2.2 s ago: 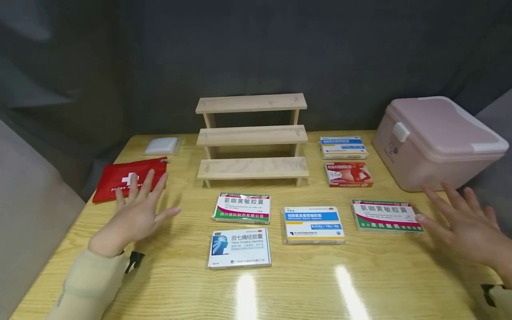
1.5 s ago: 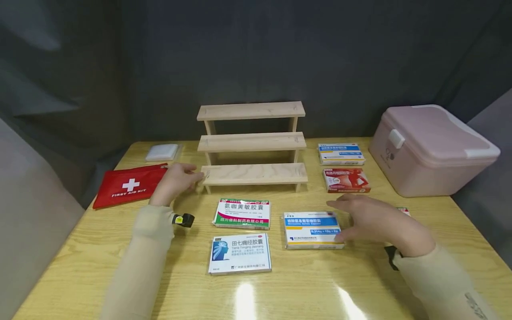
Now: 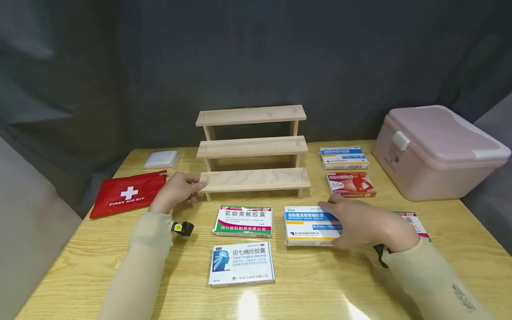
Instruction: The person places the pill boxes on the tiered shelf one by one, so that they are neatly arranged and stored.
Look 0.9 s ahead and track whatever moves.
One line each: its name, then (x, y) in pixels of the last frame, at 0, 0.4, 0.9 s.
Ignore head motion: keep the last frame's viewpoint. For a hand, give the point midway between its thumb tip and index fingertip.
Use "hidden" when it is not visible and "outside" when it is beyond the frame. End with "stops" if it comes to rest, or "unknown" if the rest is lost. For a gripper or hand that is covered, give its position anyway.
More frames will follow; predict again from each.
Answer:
blue, white and yellow medicine box: (314, 225) (314, 206) (292, 169)
right hand: (331, 222) (332, 205) (312, 169)

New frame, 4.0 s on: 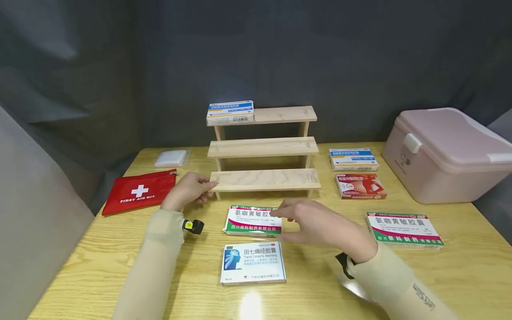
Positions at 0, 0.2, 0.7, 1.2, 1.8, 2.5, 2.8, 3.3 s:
white medicine box with blue head picture: (253, 262) (253, 262) (254, 262) (253, 262) (255, 264) (261, 258) (270, 232) (300, 148)
right hand: (281, 225) (279, 241) (277, 256) (281, 262) (284, 260) (290, 249) (300, 230) (327, 152)

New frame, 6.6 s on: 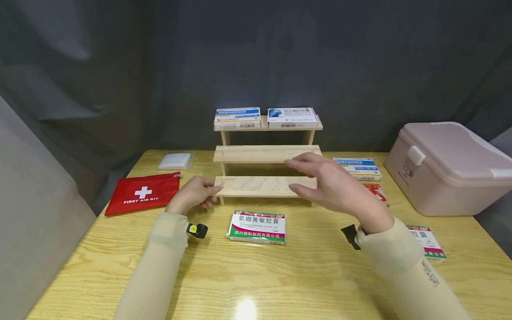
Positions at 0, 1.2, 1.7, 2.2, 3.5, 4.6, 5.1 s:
white, green and magenta medicine box: (257, 228) (256, 227) (259, 230) (263, 236) (269, 157) (238, 151) (238, 151)
right hand: (295, 175) (284, 228) (287, 232) (292, 235) (300, 164) (266, 151) (265, 151)

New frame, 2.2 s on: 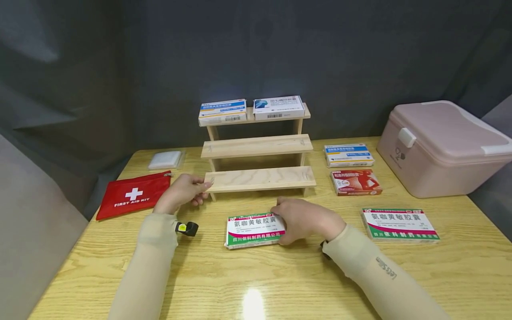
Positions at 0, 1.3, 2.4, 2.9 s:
white, green and magenta medicine box: (256, 230) (256, 151) (227, 146) (226, 146)
right hand: (283, 228) (287, 156) (254, 145) (253, 145)

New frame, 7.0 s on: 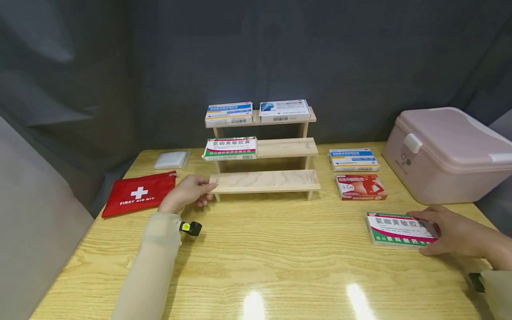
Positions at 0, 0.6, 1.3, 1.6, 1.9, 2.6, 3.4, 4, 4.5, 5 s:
white, green and magenta medicine box: (402, 229) (385, 194) (336, 150) (312, 137) (298, 141) (290, 146) stops
right hand: (416, 230) (401, 197) (353, 155) (330, 140) (316, 143) (308, 144) (311, 141) (360, 156) (372, 180) (372, 185)

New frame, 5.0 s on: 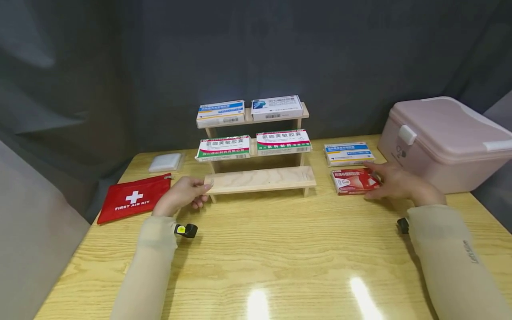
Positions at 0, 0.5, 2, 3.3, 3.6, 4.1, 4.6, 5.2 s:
red medicine box: (356, 181) (356, 181) (359, 181) (303, 172) (274, 190) (234, 198) (219, 183) (218, 180)
right hand: (368, 179) (367, 180) (371, 181) (329, 173) (303, 190) (261, 195) (246, 180) (244, 177)

